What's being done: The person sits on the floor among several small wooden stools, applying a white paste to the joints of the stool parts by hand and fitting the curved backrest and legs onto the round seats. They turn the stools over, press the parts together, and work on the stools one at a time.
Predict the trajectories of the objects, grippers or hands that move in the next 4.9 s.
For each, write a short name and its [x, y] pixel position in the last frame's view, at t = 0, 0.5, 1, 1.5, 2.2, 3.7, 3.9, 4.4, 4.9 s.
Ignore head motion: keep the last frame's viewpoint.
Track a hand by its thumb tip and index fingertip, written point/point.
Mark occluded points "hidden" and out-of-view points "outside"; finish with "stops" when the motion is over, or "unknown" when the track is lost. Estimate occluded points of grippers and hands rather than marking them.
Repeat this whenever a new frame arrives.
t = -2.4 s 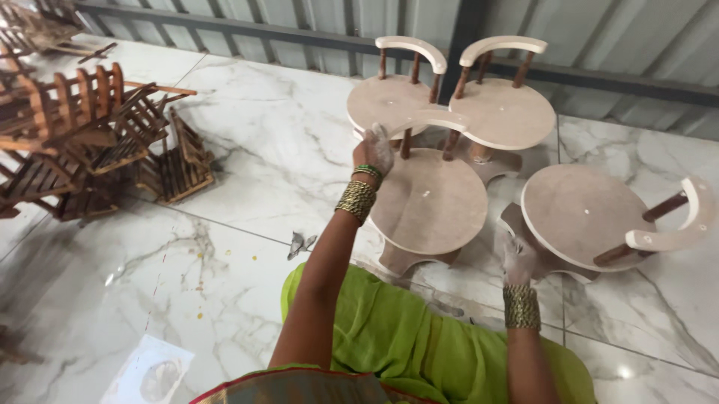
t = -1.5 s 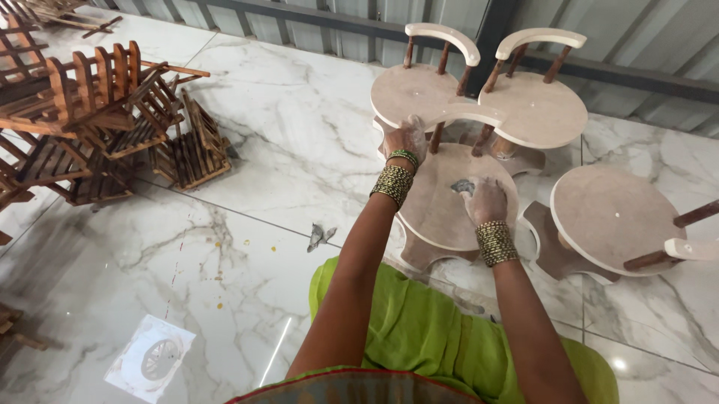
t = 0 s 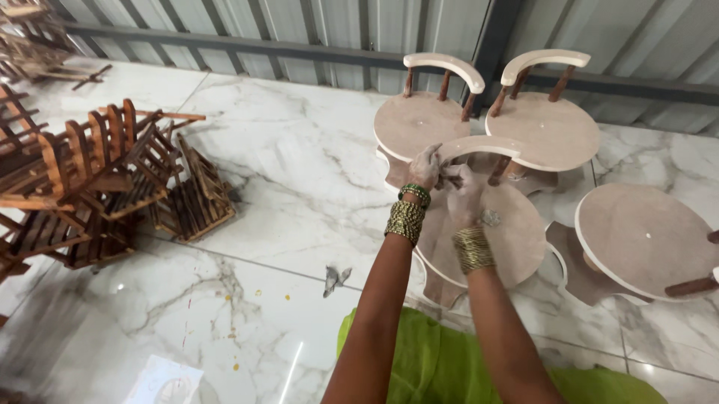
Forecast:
small round wooden stool with curved backrest: [485, 222] [486, 220] [475, 223] [480, 216] [477, 222] [480, 219] [477, 222] [471, 233] [496, 251]
small folded grey sandpaper piece: [451, 178] [468, 163] [519, 162] [451, 195] [497, 220] [459, 209] [448, 260] [567, 210] [588, 234]
left hand: [443, 142]/[445, 132] [440, 143]/[448, 131] [442, 151]/[442, 139] [447, 152]/[439, 140] [454, 166]/[442, 143] [449, 167]/[439, 146] [453, 169]/[440, 152] [441, 204]/[425, 185] [487, 239]/[464, 207]
right hand: [443, 167]/[446, 159] [463, 154]/[469, 147] [525, 143]/[529, 152] [443, 191]/[440, 180] [489, 209]/[489, 205] [459, 214]/[455, 194] [453, 268]/[437, 246] [565, 209]/[563, 205] [489, 204]/[482, 195]

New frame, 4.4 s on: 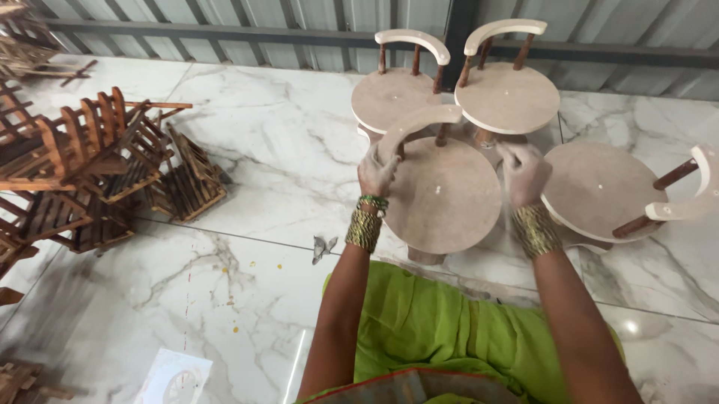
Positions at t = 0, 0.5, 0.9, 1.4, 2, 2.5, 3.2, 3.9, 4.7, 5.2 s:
small round wooden stool with curved backrest: [438, 190] [460, 203] [447, 193] [403, 183] [282, 145] [273, 144] stops
small round wooden stool with curved backrest: [395, 98] [395, 98] [395, 98] [395, 98] [395, 98] [395, 98] [403, 106] [460, 187] [457, 195] [460, 198]
small folded grey sandpaper piece: [506, 154] [524, 173] [539, 189] [467, 218] [543, 232] [542, 241] [538, 236] [554, 259] [544, 267] [536, 212]
left hand: [400, 157]/[387, 142] [440, 184]/[420, 158] [417, 162]/[391, 151] [357, 161]/[357, 152] [251, 119]/[252, 122] [365, 108]/[347, 108] [401, 122]/[408, 120] [543, 207]/[549, 206] [433, 215]/[403, 197] [429, 204]/[397, 178]
right hand: [503, 152]/[503, 150] [436, 151]/[430, 143] [540, 163]/[529, 163] [467, 207]/[463, 206] [548, 218]/[544, 213] [543, 224]/[539, 221] [542, 224]/[541, 218] [558, 238]/[557, 230] [543, 247]/[544, 241] [538, 205]/[551, 193]

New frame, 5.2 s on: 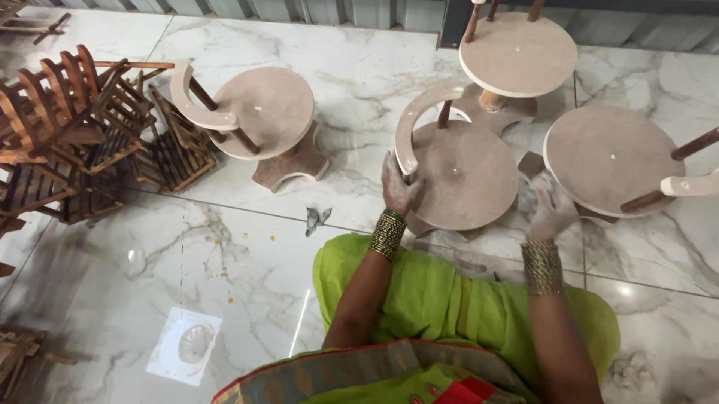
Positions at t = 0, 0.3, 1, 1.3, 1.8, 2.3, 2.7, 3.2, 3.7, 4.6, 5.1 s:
small folded grey sandpaper piece: [537, 187] [480, 113] [431, 102] [418, 134] [463, 92] [434, 110] [449, 84] [454, 82] [459, 80] stops
left hand: [422, 177]/[389, 149] [410, 168]/[391, 147] [407, 169]/[390, 145] [408, 170]/[392, 147] [409, 168]/[390, 145] [408, 169]/[395, 146] [406, 166]/[397, 143] stops
right hand: [540, 180]/[555, 167] [475, 106]/[483, 107] [424, 94]/[426, 91] [412, 132]/[412, 126] [462, 82]/[469, 79] [428, 106]/[427, 103] [447, 82]/[442, 78] [450, 73]/[451, 71] [452, 64]/[460, 58] [455, 66]/[461, 58] [457, 63]/[465, 55]

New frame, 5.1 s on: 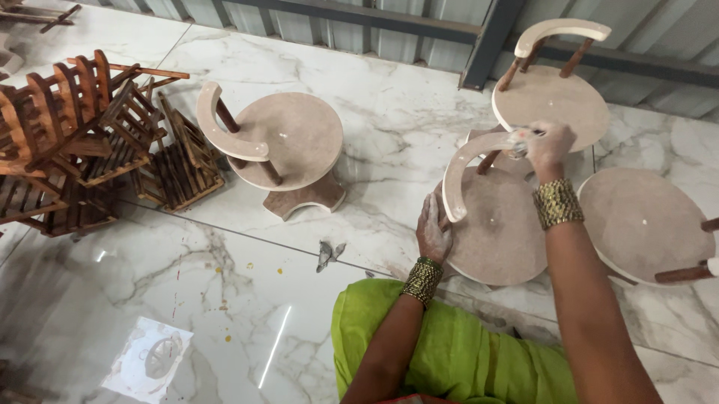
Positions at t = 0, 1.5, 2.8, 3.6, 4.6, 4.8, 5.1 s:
small round wooden stool with curved backrest: [492, 222] [492, 224] [499, 223] [504, 236] [553, 251] [520, 241] [518, 238]
small folded grey sandpaper piece: [520, 141] [461, 215] [478, 166] [556, 292] [617, 292] [620, 278] [618, 275]
left hand: [446, 217]/[430, 189] [445, 220]/[428, 192] [452, 218]/[433, 189] [494, 290]/[482, 247] [518, 282]/[527, 246] [505, 274]/[490, 257] [563, 278]/[544, 264]
right hand: [516, 123]/[524, 117] [466, 207]/[462, 205] [467, 174]/[472, 164] [549, 284]/[557, 275] [613, 287]/[622, 283] [615, 271]/[624, 268] [613, 273]/[622, 270]

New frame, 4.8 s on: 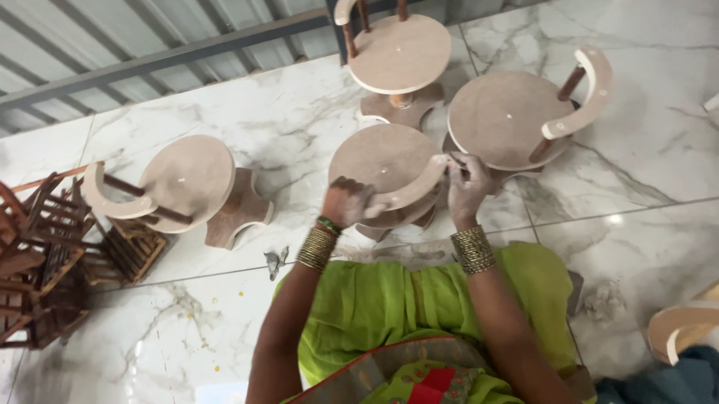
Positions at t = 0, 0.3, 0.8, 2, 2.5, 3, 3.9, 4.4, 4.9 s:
small round wooden stool with curved backrest: [383, 172] [379, 171] [374, 172] [288, 159] [261, 159] [275, 157] [309, 153] [325, 167] [306, 148]
small folded grey sandpaper piece: [456, 166] [453, 164] [448, 180] [351, 112] [305, 150] [313, 192] [407, 136] [406, 198] [404, 162]
left hand: [382, 204]/[368, 195] [430, 186]/[414, 182] [418, 166]/[425, 153] [297, 136]/[284, 121] [259, 141]/[252, 132] [257, 111]/[252, 127] [320, 139]/[315, 103] [308, 135]/[317, 116] [277, 140]/[272, 120]
right hand: [451, 162]/[455, 156] [449, 164]/[453, 159] [438, 179]/[445, 178] [348, 100]/[342, 94] [310, 158]/[299, 140] [317, 195]/[302, 180] [403, 129]/[405, 120] [401, 189]/[400, 184] [396, 155]/[393, 145]

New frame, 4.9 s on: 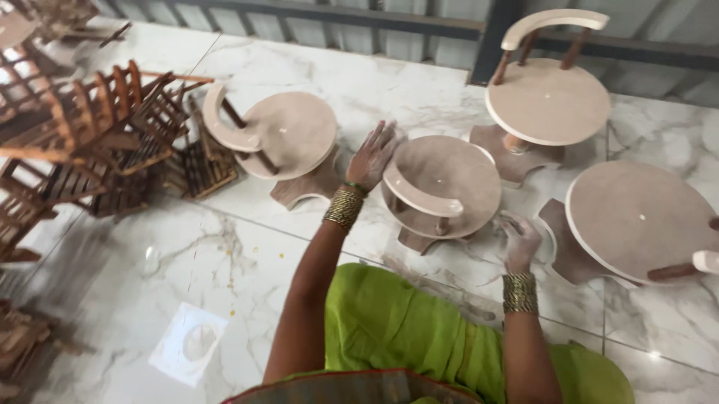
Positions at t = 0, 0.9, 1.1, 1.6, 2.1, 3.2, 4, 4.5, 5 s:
small round wooden stool with curved backrest: [440, 183] [418, 137] [418, 136] [394, 101] [364, 79] stops
small round wooden stool with curved backrest: [547, 98] [547, 98] [547, 98] [547, 98] [547, 98] [497, 150] [468, 200] [467, 193] [467, 193]
small folded grey sandpaper piece: [507, 226] [552, 290] [550, 288] [551, 279] [542, 273] [550, 279] [476, 131] [453, 122] [471, 125]
left hand: [394, 148]/[399, 127] [367, 110]/[346, 97] [453, 155]/[457, 126] [430, 136]/[437, 110] [393, 98]/[388, 76] [500, 178]/[497, 189] [429, 185]/[384, 160] [416, 178]/[387, 142] [417, 178]/[386, 142]
right hand: [501, 214]/[503, 204] [551, 278]/[554, 267] [551, 277]/[554, 266] [552, 271]/[555, 262] [541, 265]/[541, 258] [544, 267]/[546, 257] [475, 136]/[483, 126] [446, 124]/[452, 122] [463, 120]/[468, 126]

